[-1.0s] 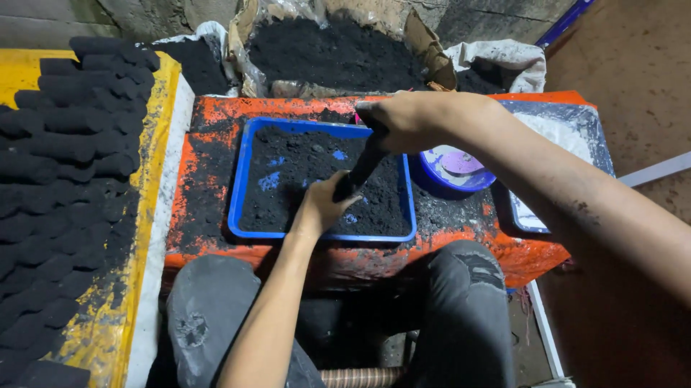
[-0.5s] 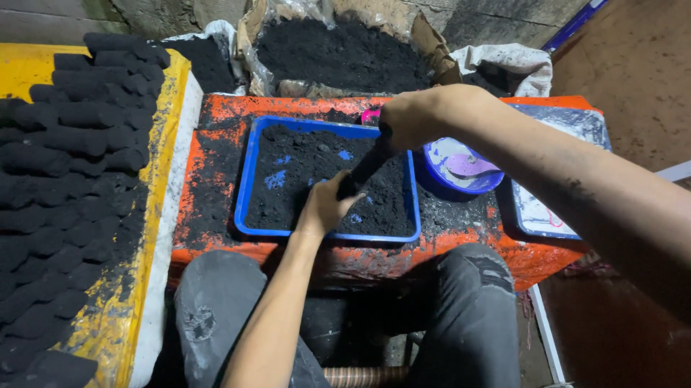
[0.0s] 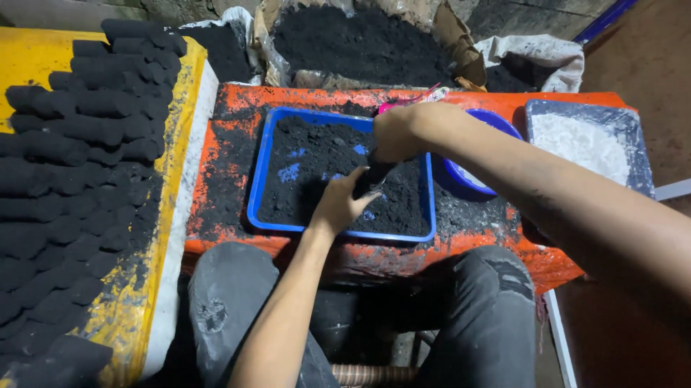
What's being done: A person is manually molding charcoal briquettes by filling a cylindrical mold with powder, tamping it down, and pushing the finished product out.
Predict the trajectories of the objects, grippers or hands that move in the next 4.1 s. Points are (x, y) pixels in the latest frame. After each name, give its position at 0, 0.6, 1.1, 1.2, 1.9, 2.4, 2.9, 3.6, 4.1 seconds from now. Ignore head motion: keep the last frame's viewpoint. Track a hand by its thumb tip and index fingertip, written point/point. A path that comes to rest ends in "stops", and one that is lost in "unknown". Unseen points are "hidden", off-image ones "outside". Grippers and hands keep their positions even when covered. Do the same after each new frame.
metal cylindrical mold with black handle: (373, 178) (377, 169) (374, 168) (373, 170) (374, 179) (380, 188) (380, 214) (365, 219) (366, 215)
left hand: (379, 196)/(371, 172) (384, 178)/(378, 185) (379, 178)/(378, 181) (380, 179)/(379, 182) (385, 198)/(370, 166) (358, 179)/(337, 167) (348, 167)/(341, 169) (354, 175)/(351, 185) (356, 174)/(352, 184)
right hand: (390, 160)/(393, 152) (381, 161)/(403, 144) (382, 157)/(389, 150) (380, 161)/(388, 154) (384, 150)/(379, 147) (423, 196)/(434, 187) (413, 262)/(407, 240) (387, 261)/(391, 244) (386, 261)/(392, 227)

